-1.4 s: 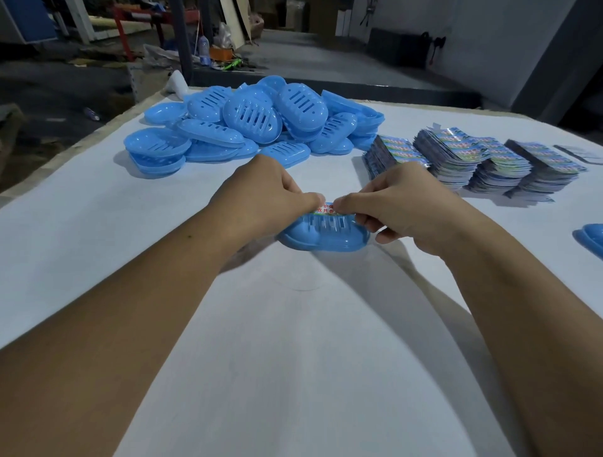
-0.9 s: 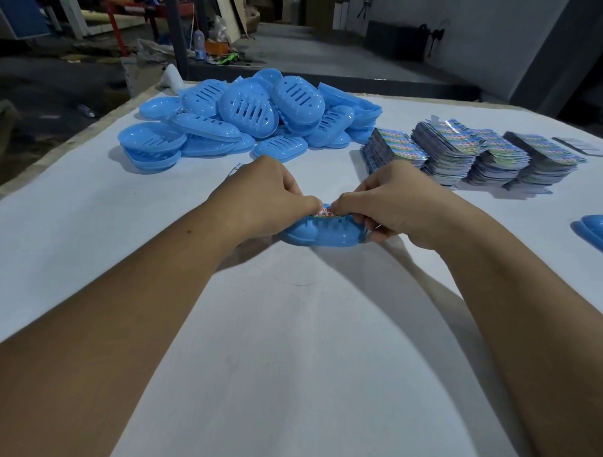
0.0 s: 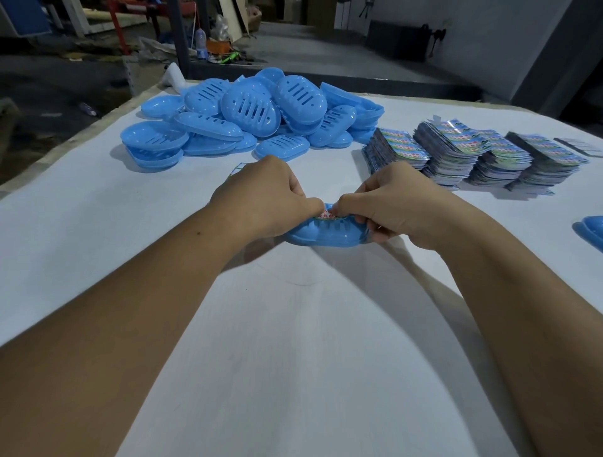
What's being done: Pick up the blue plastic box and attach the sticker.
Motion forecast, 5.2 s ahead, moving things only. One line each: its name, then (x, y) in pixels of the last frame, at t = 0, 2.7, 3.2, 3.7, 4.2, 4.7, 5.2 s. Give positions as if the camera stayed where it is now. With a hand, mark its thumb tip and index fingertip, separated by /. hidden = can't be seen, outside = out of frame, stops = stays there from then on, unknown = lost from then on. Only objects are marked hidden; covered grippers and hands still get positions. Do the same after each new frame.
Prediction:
blue plastic soap box: (325, 229) outside (597, 220) stops
blue plastic soap box: (207, 126) (207, 126) (207, 126) (207, 126) (207, 126) (201, 120) (315, 176)
colorful printed sticker: (326, 215) outside outside hidden hidden hidden hidden
right hand: (333, 210)/(347, 220) outside (409, 197)/(423, 212) (317, 183)/(320, 189) (231, 139)/(241, 109) (220, 129)/(218, 116) (342, 195)/(334, 178)

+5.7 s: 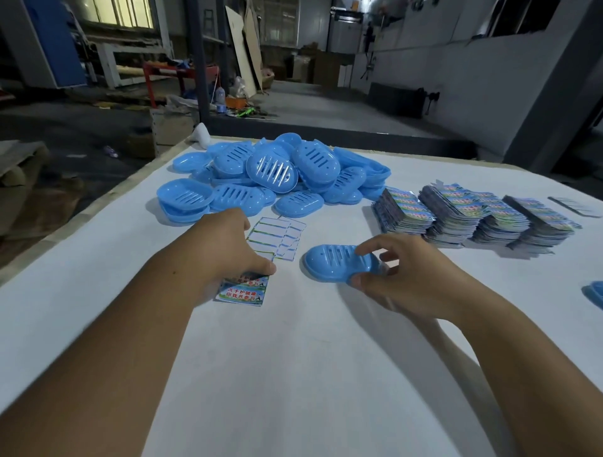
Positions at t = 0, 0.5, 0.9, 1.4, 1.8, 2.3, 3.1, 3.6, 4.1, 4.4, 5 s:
sticker sheet: (245, 283) (307, 238) (332, 238) (332, 240) (334, 241) (331, 244) (328, 248) (282, 255) (281, 286) stops
colorful printed sticker: hidden (309, 227) (332, 226) (332, 227) (334, 228) (332, 231) (330, 233) (349, 231) (347, 235) (343, 235) (339, 233)
colorful printed sticker: hidden (308, 247) (332, 246) (331, 248) (333, 248) (331, 250) (327, 253) (281, 256) (264, 270) hidden hidden
left hand: (278, 270)/(249, 228) (310, 214)/(301, 197) (309, 222)/(308, 202) (312, 217)/(308, 197) (315, 222)/(308, 197) (330, 224)/(321, 198) (307, 223)/(300, 201) (262, 229)/(252, 208) (304, 235)/(302, 240) (346, 235)/(349, 236) (335, 217)/(330, 225)
right hand: (350, 278)/(355, 256) (328, 237)/(327, 239) (340, 230)/(342, 250) (339, 230)/(338, 248) (340, 233)/(339, 251) (330, 228)/(330, 237) (345, 232)/(341, 247) (354, 231)/(359, 239) (355, 235)/(360, 250) (343, 236)/(353, 250) (351, 224)/(350, 238)

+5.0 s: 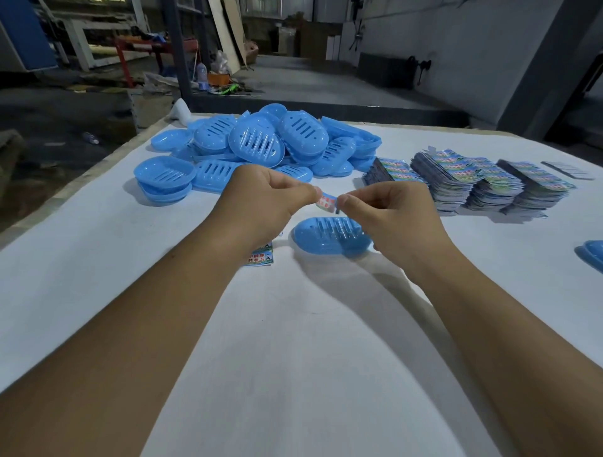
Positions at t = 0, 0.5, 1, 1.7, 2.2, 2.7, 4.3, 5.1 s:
blue plastic soap box: (331, 236) (331, 236) (345, 238) (344, 240) (343, 240) (342, 242) (583, 262) outside
colorful printed sticker: (327, 203) (332, 203) (346, 220) (343, 226) (341, 227) (340, 228) (593, 262) outside
left hand: (322, 185)/(317, 194) (316, 193)/(309, 206) (326, 210)/(297, 226) (318, 215)/(296, 228) (318, 219)/(295, 228) (327, 217)/(307, 224) (283, 194)/(272, 187) unknown
right hand: (340, 193)/(338, 207) (343, 197)/(350, 215) (340, 213)/(362, 220) (338, 219)/(358, 224) (341, 218)/(363, 228) (334, 218)/(361, 231) (530, 254)/(561, 256) outside

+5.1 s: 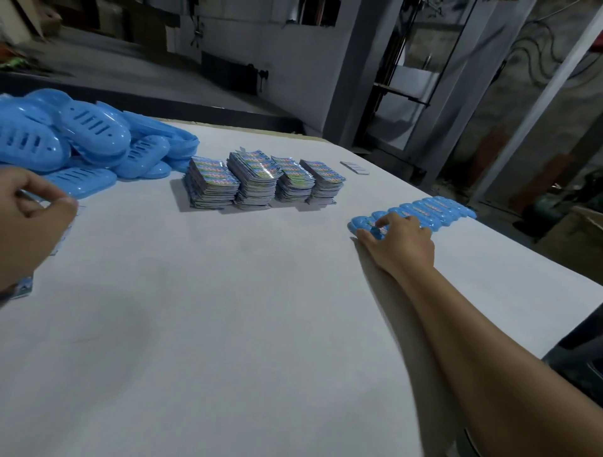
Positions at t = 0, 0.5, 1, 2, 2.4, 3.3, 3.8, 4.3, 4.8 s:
blue plastic soap box: (78, 182) (78, 182) (78, 182) (97, 195) (116, 259) stops
sticker sheet: (24, 285) (24, 285) (24, 285) (24, 285) (18, 280) (4, 268) outside (78, 195) (79, 196)
colorful printed sticker: (377, 229) (365, 229) hidden hidden hidden hidden hidden hidden hidden
colorful printed sticker: hidden hidden outside outside hidden hidden hidden (71, 207) (78, 208)
right hand: (360, 227)/(378, 224) (145, 228)/(161, 235) (108, 217)/(113, 224) (148, 180)/(152, 194) (155, 180)/(157, 192) (148, 190)/(153, 203) (135, 195)/(136, 207) (103, 193)/(110, 220) (108, 195)/(113, 222)

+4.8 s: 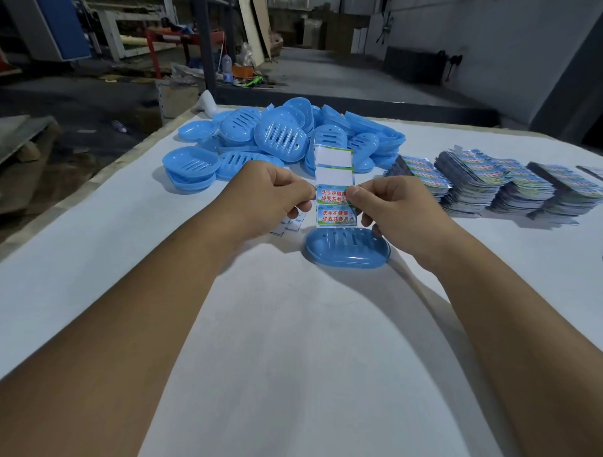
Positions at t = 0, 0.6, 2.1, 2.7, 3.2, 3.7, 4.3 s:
sticker sheet: (334, 187) (337, 184) (312, 191) (273, 219) (291, 237) stops
colorful printed sticker: (334, 196) (334, 194) (345, 187) (350, 190) (337, 199) (334, 197) (338, 198)
left hand: (309, 190)/(310, 209) (316, 189)/(319, 200) (283, 195)/(282, 216) (259, 211)/(242, 212) (322, 199)/(315, 209) (334, 197)/(335, 204) (324, 192)/(320, 201)
right hand: (348, 187)/(347, 210) (345, 187)/(356, 203) (359, 185)/(359, 197) (358, 184)/(362, 195) (344, 194)/(352, 209) (338, 194)/(343, 207) (351, 189)/(356, 207)

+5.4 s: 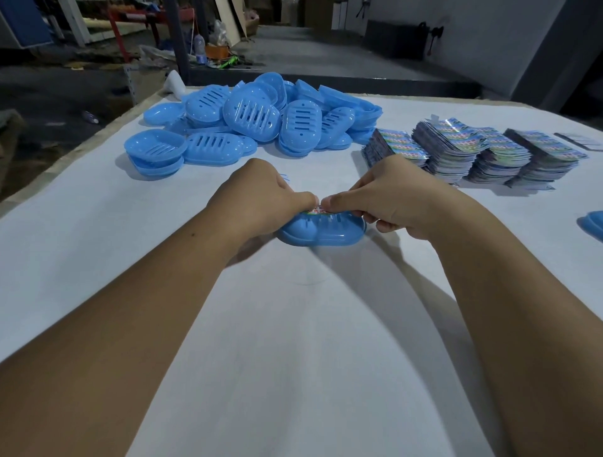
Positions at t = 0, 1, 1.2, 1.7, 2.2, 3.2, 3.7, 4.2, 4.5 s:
blue plastic soap box: (322, 228) (323, 231) (323, 231) (322, 232) (320, 231) (491, 195) outside outside outside
colorful printed sticker: (318, 209) (320, 215) (319, 215) (317, 216) (315, 218) (484, 196) outside outside outside
left hand: (311, 200)/(286, 215) (315, 203)/(294, 215) (316, 203)/(295, 215) (316, 205)/(292, 216) (320, 205)/(286, 214) (294, 167)/(269, 196) unknown
right hand: (319, 205)/(356, 217) (319, 212)/(350, 217) (318, 211)/(349, 217) (317, 213)/(349, 218) (315, 214)/(350, 221) (425, 206)/(450, 193) (569, 228)/(595, 221) (557, 209)/(570, 210) (383, 196)/(393, 208)

